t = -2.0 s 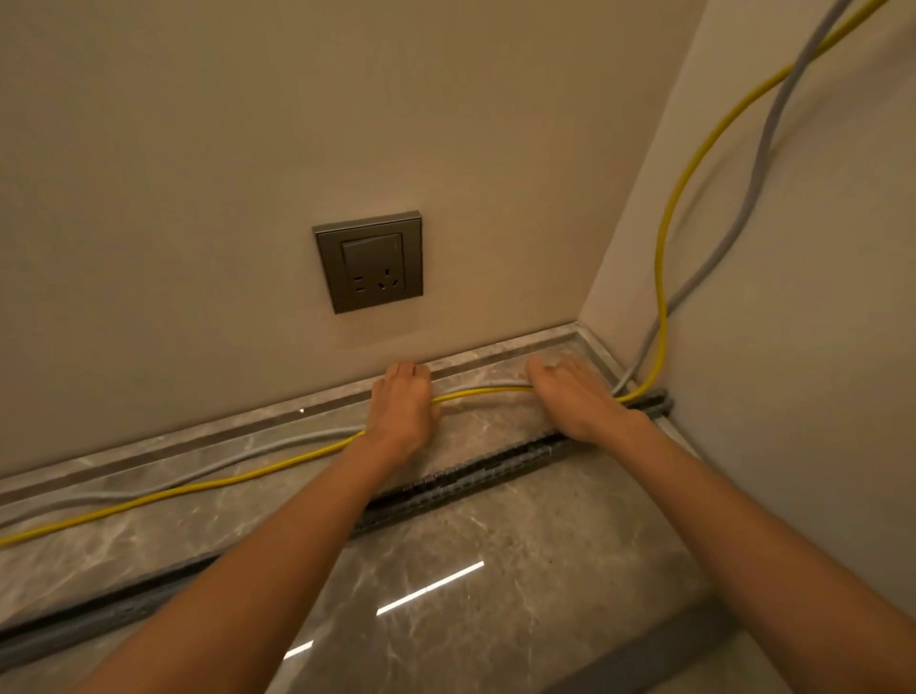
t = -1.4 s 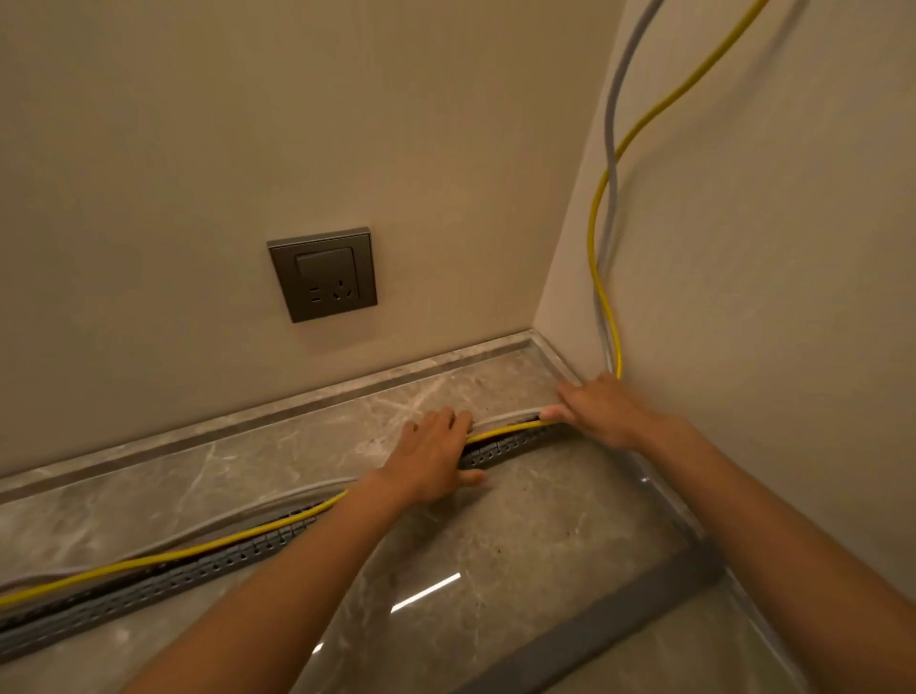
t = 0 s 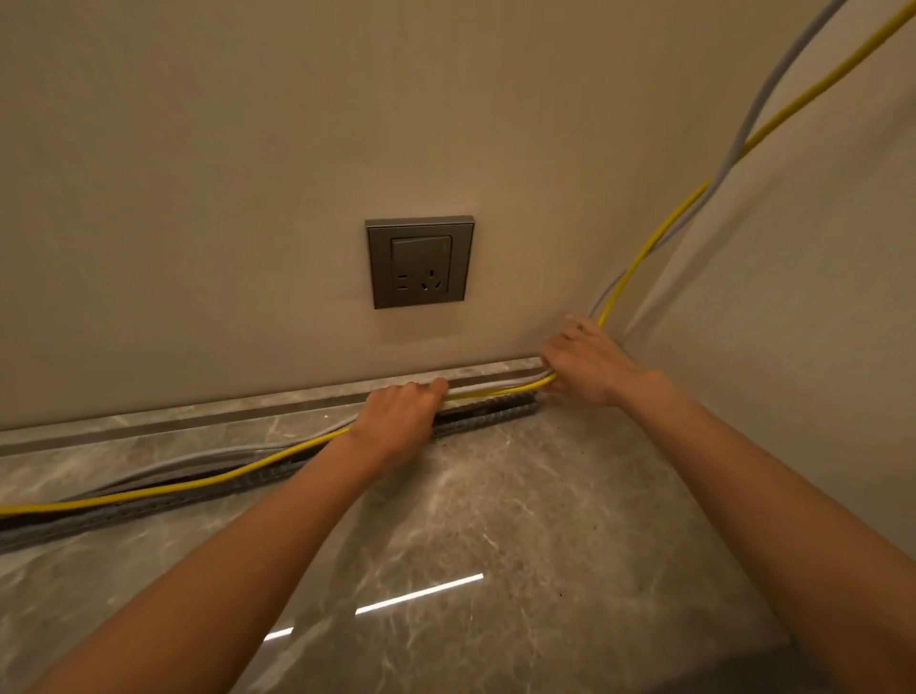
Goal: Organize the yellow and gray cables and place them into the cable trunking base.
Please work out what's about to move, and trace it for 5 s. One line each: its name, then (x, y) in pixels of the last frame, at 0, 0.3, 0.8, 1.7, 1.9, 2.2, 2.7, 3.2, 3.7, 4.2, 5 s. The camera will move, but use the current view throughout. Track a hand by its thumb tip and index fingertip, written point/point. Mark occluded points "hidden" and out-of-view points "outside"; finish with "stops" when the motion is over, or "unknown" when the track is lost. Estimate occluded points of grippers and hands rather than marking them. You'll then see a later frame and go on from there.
yellow and gray cables: (494, 389) (502, 402) (499, 409) (367, 444) (468, 428) (419, 437) (436, 432) (477, 426) (495, 424) (510, 424) (526, 423)
slotted gray trunking base: (250, 479) (250, 479) (250, 479) (250, 479) (250, 479) (223, 513) (245, 498) (302, 486) (331, 482) (351, 475) (375, 471)
left hand: (434, 402)/(442, 378) (463, 397)/(448, 411) (459, 401)/(445, 411) (453, 417)/(445, 422) (446, 421)/(440, 429) (400, 422)/(388, 437) (413, 412)/(399, 422) (453, 406)/(446, 420) (461, 409)/(452, 419) (452, 444)/(463, 435) (472, 451)/(489, 441)
right hand: (536, 383)/(542, 356) (546, 395)/(574, 396) (561, 390)/(573, 391) (543, 400)/(574, 408) (545, 395)/(547, 378) (448, 444)/(437, 417) (502, 418)/(488, 401) (539, 411)/(523, 394) (598, 391)/(600, 404) (639, 389)/(604, 360) (645, 374)/(616, 335)

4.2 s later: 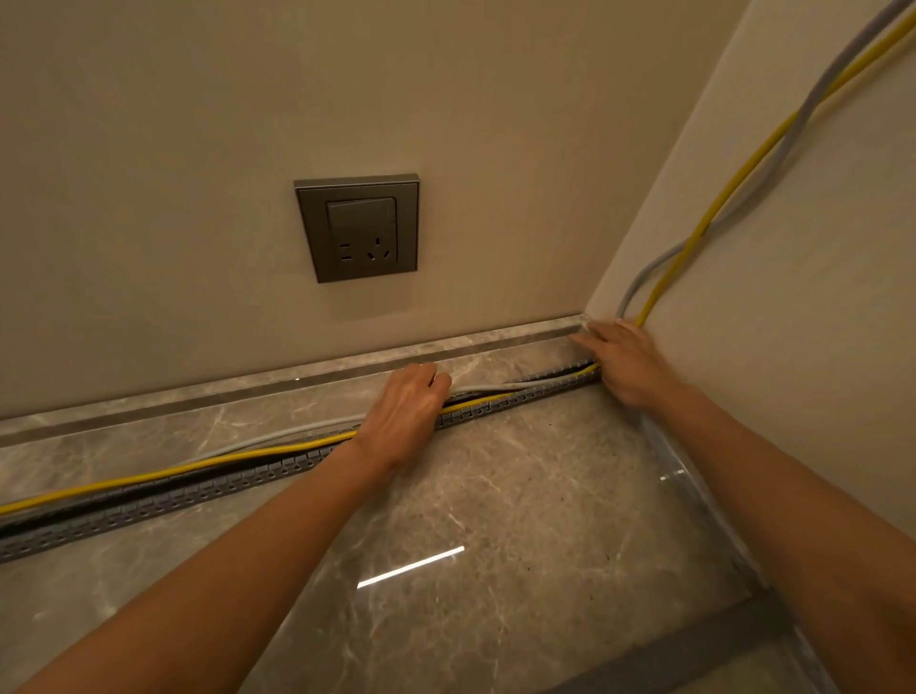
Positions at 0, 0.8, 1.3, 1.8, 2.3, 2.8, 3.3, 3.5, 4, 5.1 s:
yellow and gray cables: (475, 399) (492, 397) (359, 431) (427, 417) (367, 431) (220, 461) (188, 475) (290, 450) (244, 464) (227, 472)
slotted gray trunking base: (293, 465) (319, 460) (308, 461) (250, 480) (73, 528) stops
left hand: (416, 423)/(426, 413) (437, 429)/(452, 418) (425, 441)/(438, 427) (407, 419)/(399, 392) (351, 438)/(327, 426) (312, 470)/(306, 481) (309, 441)/(328, 427) (259, 455)/(254, 426) (206, 510)/(196, 492) (167, 481)/(209, 448)
right hand: (606, 356)/(571, 329) (611, 341)/(582, 302) (548, 381)/(522, 366) (509, 449)/(491, 414) (482, 403)/(474, 392) (415, 495)/(392, 455) (372, 435)/(368, 423) (376, 431)/(365, 417) (274, 459)/(269, 438) (275, 476)/(261, 467)

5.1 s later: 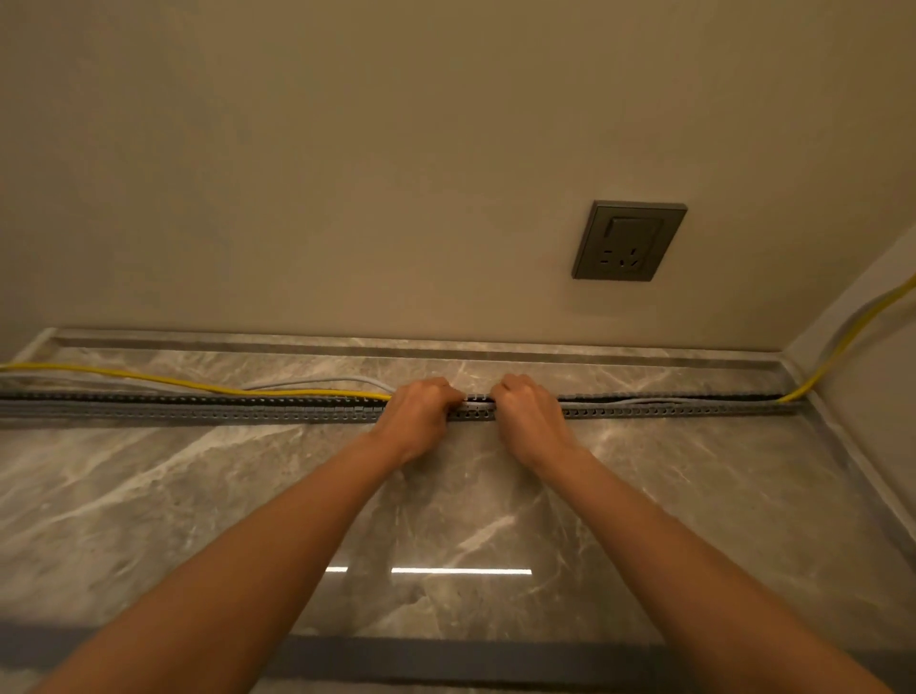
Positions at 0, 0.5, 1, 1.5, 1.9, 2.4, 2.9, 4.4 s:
yellow and gray cables: (477, 405) (407, 400) (397, 404) (396, 404) (399, 404) (401, 403) (395, 408) (313, 408)
left hand: (442, 399)/(463, 386) (388, 396)/(385, 379) (381, 383)/(376, 389) (382, 396)/(372, 389) (385, 395)/(380, 387) (383, 395)/(382, 397) (358, 429)/(353, 429) (292, 400)/(293, 380)
right hand: (510, 417)/(499, 408) (437, 396)/(430, 385) (420, 448)/(417, 436) (423, 458)/(419, 442) (419, 431)/(418, 423) (421, 409)/(424, 417) (434, 450)/(422, 430) (334, 401)/(330, 389)

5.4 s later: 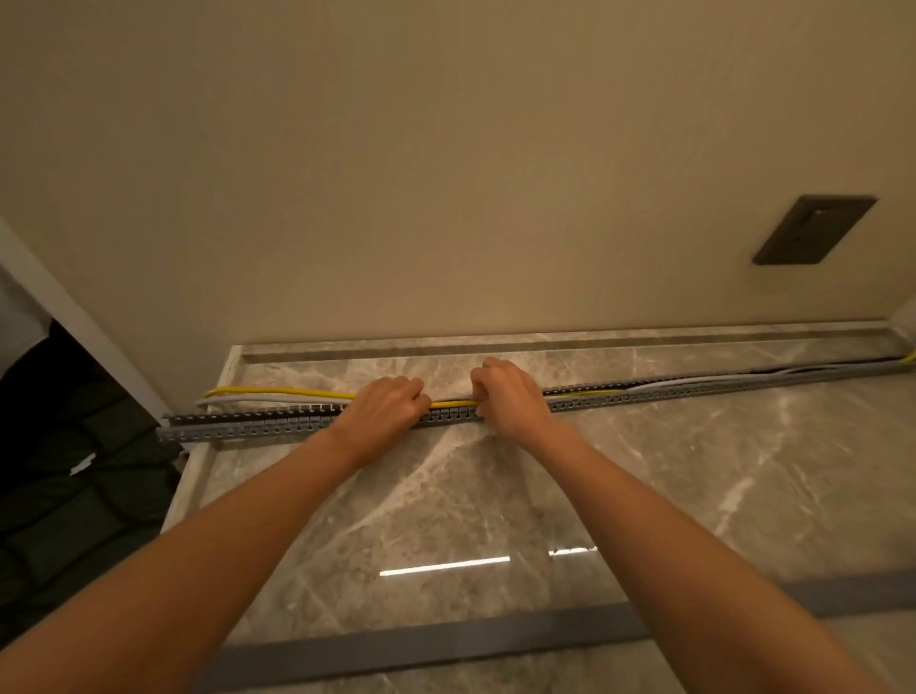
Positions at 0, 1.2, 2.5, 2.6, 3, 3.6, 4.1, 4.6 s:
yellow and gray cables: (452, 403) (469, 398) (510, 401) (511, 399) (508, 401) (494, 397) (429, 399) (379, 399)
slotted gray trunking base: (558, 403) (558, 403) (558, 403) (558, 403) (558, 403) (558, 403) (487, 402) (444, 404)
left hand: (380, 462)/(391, 435) (435, 390)/(444, 388) (360, 391)/(352, 386) (355, 392)/(348, 384) (332, 428)/(333, 421) (313, 393)/(326, 393) (220, 371)/(226, 383) (201, 372)/(192, 398)
right hand: (489, 396)/(479, 398) (485, 391)/(479, 392) (391, 406)/(388, 393) (394, 404)/(392, 395) (394, 406)/(390, 398) (373, 398)/(370, 393) (277, 411)/(277, 390) (244, 413)/(266, 386)

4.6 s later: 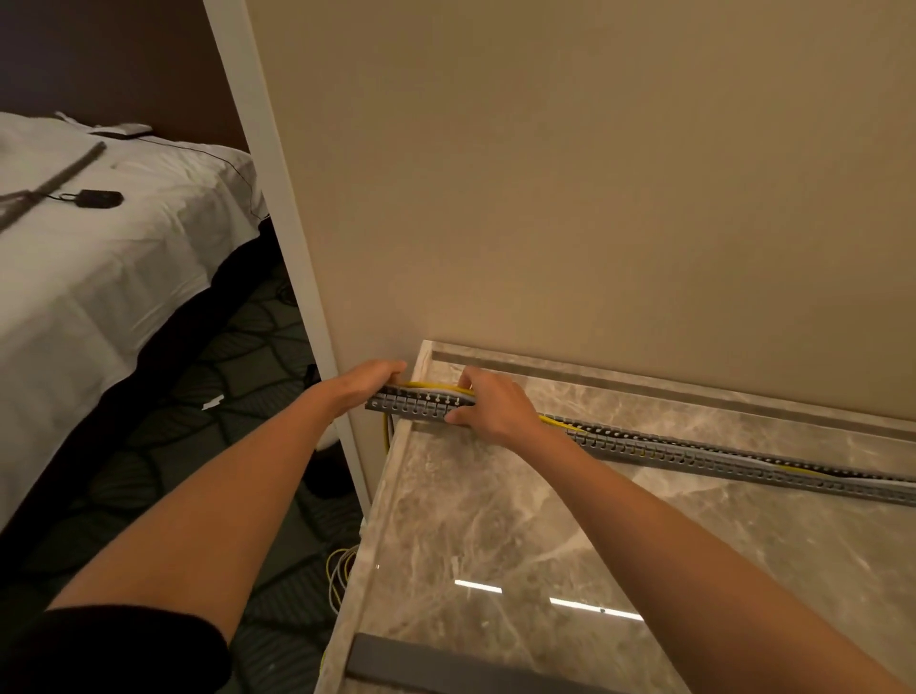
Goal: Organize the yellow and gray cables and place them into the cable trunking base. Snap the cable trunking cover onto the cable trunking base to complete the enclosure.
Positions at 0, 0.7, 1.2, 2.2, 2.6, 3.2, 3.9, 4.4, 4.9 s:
yellow and gray cables: (587, 432) (574, 421) (577, 420) (586, 426) (578, 425) (587, 429) outside stops
slotted gray trunking base: (644, 451) (634, 442) (640, 443) (652, 448) (650, 446) (653, 448) (669, 431) stops
flat gray trunking cover: (472, 677) (472, 677) (472, 677) (472, 677) (472, 677) (472, 677) (472, 677) (472, 677) (756, 688)
left hand: (402, 362)/(398, 386) (403, 350)/(381, 370) (409, 383)/(399, 378) (403, 383)/(412, 352) (359, 394)/(378, 390) (364, 389)/(380, 392) (651, 423)/(661, 410) outside outside
right hand: (445, 412)/(462, 390) (449, 399)/(466, 388) (458, 397)/(469, 397) (495, 400)/(464, 394) (469, 411)/(466, 393) (470, 413)/(465, 385) (737, 477)/(729, 436) outside outside

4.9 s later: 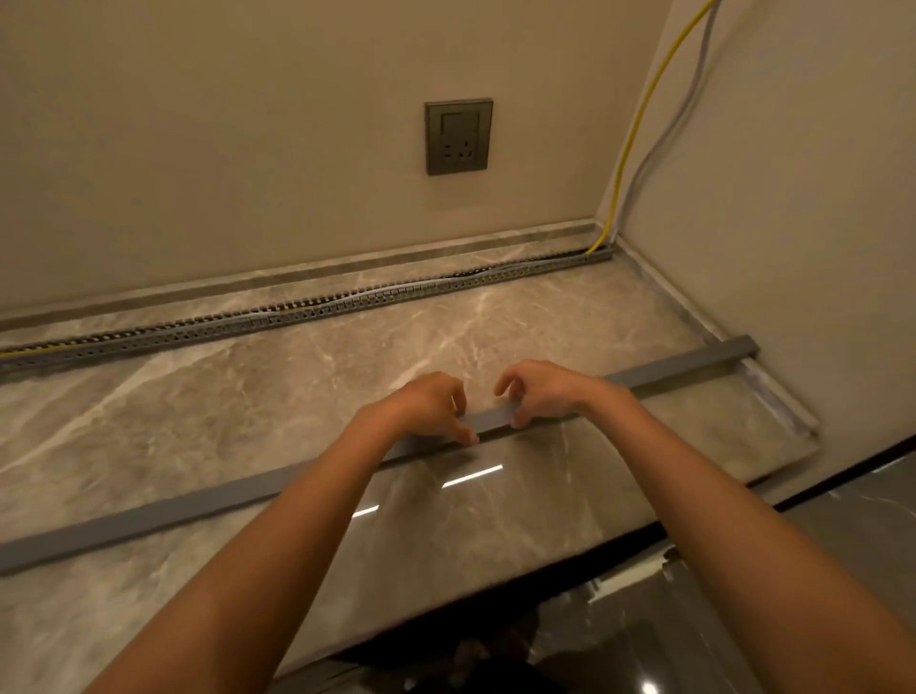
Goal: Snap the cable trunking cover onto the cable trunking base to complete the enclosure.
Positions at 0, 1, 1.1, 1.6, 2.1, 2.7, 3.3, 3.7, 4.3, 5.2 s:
yellow and gray cables: (351, 296) (351, 296) (351, 296) (351, 296) (351, 296) (351, 296) (639, 175) (649, 160) stops
slotted gray trunking base: (293, 312) (293, 312) (293, 312) (293, 312) (293, 312) (382, 325) (536, 295) (545, 294) (554, 295) (492, 320)
flat gray trunking cover: (286, 482) (318, 295) (322, 294) (344, 308) (378, 302) (434, 282) (410, 300) (429, 291) (452, 279) (430, 285)
left hand: (474, 438)/(463, 408) (403, 285)/(401, 287) (405, 280)/(399, 280) (432, 276)/(426, 274) (476, 274)/(456, 266) (535, 262)/(531, 252) (530, 260)/(525, 251) (549, 257)/(546, 242) (564, 252)/(558, 243) (563, 243)/(559, 257)
right hand: (511, 423)/(494, 395) (555, 266)/(548, 245) (549, 261)/(542, 243) (535, 264)/(521, 244) (544, 265)/(535, 249) (594, 228)/(604, 246) (601, 237)/(604, 235) (609, 234)/(611, 234) (604, 232)/(597, 239) (602, 253)/(594, 241)

